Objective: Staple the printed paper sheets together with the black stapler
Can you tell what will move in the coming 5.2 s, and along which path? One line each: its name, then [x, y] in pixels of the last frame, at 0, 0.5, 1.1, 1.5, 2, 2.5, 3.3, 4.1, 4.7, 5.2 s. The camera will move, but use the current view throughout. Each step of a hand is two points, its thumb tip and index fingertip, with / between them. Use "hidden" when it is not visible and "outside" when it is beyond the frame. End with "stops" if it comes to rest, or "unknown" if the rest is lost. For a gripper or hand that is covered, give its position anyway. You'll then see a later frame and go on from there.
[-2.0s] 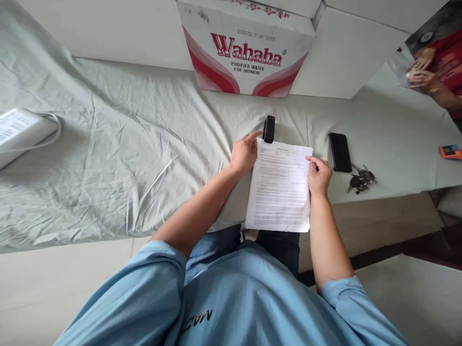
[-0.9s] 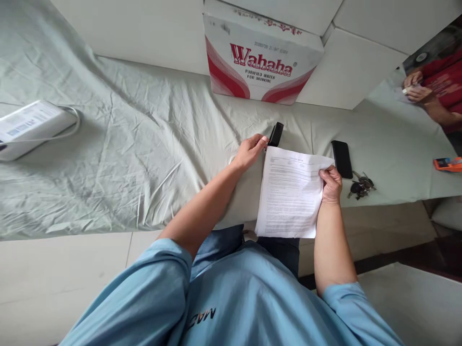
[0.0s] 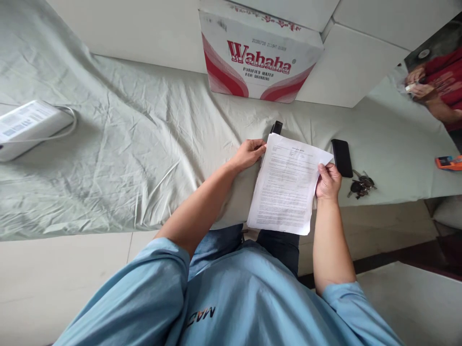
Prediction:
left hand: [275, 146]/[263, 154] [277, 153]/[258, 154] [275, 148]/[267, 159] [276, 149]/[262, 160] [275, 146]/[258, 156] [275, 149]/[259, 158] [271, 140]/[267, 154] [273, 141]/[273, 151] stops
right hand: [319, 165]/[321, 166] [321, 164]/[323, 165] [320, 164]/[321, 161] [321, 163]/[322, 161] [322, 163]/[323, 162] [322, 164]/[325, 165] [322, 164]/[324, 159] [313, 163]/[308, 165] [317, 157]/[317, 167] [320, 155]/[317, 165]

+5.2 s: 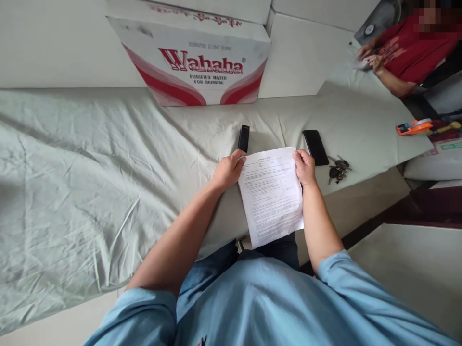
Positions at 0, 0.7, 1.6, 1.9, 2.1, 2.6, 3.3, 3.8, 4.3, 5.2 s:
stack of printed paper sheets: [272, 195] [271, 191] [270, 193] [267, 196] [269, 199] [267, 195] [266, 192] [264, 202] [253, 198] [256, 198]
left hand: [244, 159]/[247, 160] [237, 158]/[238, 156] [235, 160]/[232, 152] [231, 159]/[233, 153] [230, 159]/[238, 158] [236, 153]/[240, 147] [235, 157]/[241, 145] [224, 173]/[230, 185] [229, 183]/[229, 178] [224, 181]/[233, 184]
right hand: [294, 152]/[294, 160] [296, 152]/[293, 157] [291, 153]/[290, 154] [287, 155]/[282, 154] [288, 158]/[280, 155] [287, 156]/[282, 155] [284, 156]/[284, 150] [289, 163]/[287, 164] [280, 176]/[287, 168] [286, 172]/[288, 172]

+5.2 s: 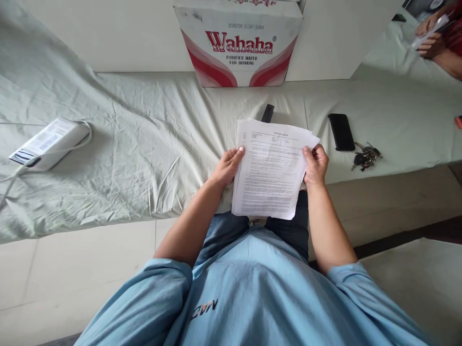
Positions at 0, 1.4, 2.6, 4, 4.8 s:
left hand: [245, 146]/[252, 156] [247, 148]/[254, 155] [247, 147]/[253, 155] [250, 149]/[250, 160] [251, 137]/[257, 141]
right hand: [304, 147]/[306, 151] [304, 147]/[307, 160] [303, 148]/[310, 163] [296, 149]/[300, 162] [301, 136]/[303, 138]

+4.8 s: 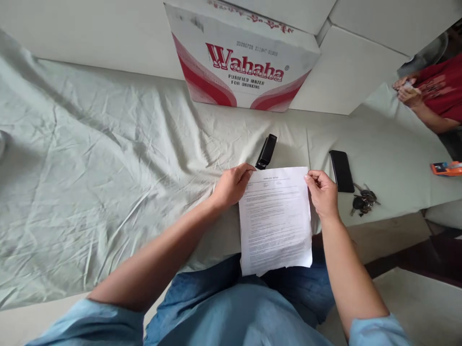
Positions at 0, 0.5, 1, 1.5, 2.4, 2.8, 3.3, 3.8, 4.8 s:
stack of printed paper sheets: [276, 220] [273, 223] [276, 222] [282, 222] [286, 212] [296, 204] [297, 211] stops
black stapler: [266, 152] [266, 152] [266, 152] [269, 150] [272, 149] [272, 149] [274, 148] stops
left hand: [249, 173]/[255, 176] [251, 175]/[257, 179] [245, 174]/[251, 176] [261, 157]/[259, 167] [260, 166]/[266, 169] [259, 164]/[264, 167] [273, 161]/[279, 151] [272, 162]/[281, 154] [270, 162]/[280, 153]
right hand: [305, 176]/[305, 177] [290, 178]/[283, 173] [288, 171]/[290, 178] [293, 172]/[296, 179] [297, 168]/[298, 174] [307, 163]/[309, 166] [308, 169]/[308, 172] [310, 171]/[315, 174] [308, 167]/[312, 172]

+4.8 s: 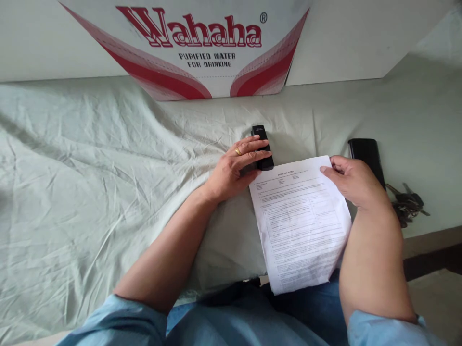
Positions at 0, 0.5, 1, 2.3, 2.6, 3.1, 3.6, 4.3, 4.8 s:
stack of printed paper sheets: [301, 223] [301, 221] [303, 221] [307, 210] [312, 218] [305, 217] [303, 217] [303, 215] [301, 221]
left hand: [259, 169]/[272, 155] [252, 164]/[272, 157] [250, 162]/[272, 158] [248, 170]/[249, 170] [251, 170]/[235, 182] [251, 163]/[240, 176] [254, 165]/[241, 179] stops
right hand: [314, 169]/[322, 174] [317, 167]/[322, 171] [317, 175]/[321, 175] [347, 162]/[353, 153] [340, 164]/[343, 158] [333, 164]/[337, 159] [331, 165]/[332, 159] [335, 162]/[346, 163] [327, 164]/[336, 161]

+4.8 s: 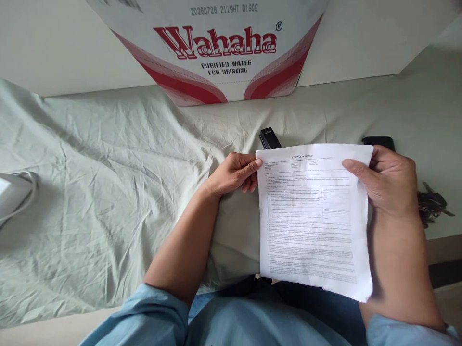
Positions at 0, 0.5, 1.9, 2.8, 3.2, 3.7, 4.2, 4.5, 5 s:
stack of printed paper sheets: [315, 217] [312, 214] [306, 213] [300, 225] [301, 225] [309, 232] [317, 227] [317, 225] [317, 219]
black stapler: [270, 140] [270, 140] [270, 140] [270, 140] [270, 140] [270, 140] [270, 140] [276, 150] [278, 149]
black smartphone: [380, 143] [380, 143] [380, 143] [363, 161] [371, 164] stops
left hand: [272, 162]/[255, 179] [273, 166]/[257, 180] [273, 165]/[252, 181] [271, 173]/[248, 188] [271, 172]/[250, 188] [272, 181]/[261, 190] [268, 179]/[266, 186] [273, 158]/[275, 145] [277, 163]/[283, 148]
right hand: [340, 162]/[349, 159] [337, 164]/[349, 166] [375, 160]/[398, 145] [345, 164]/[370, 158] [357, 203]/[333, 176] [328, 196]/[327, 196] [328, 177]/[346, 191] [332, 173]/[355, 189] [339, 171]/[356, 185]

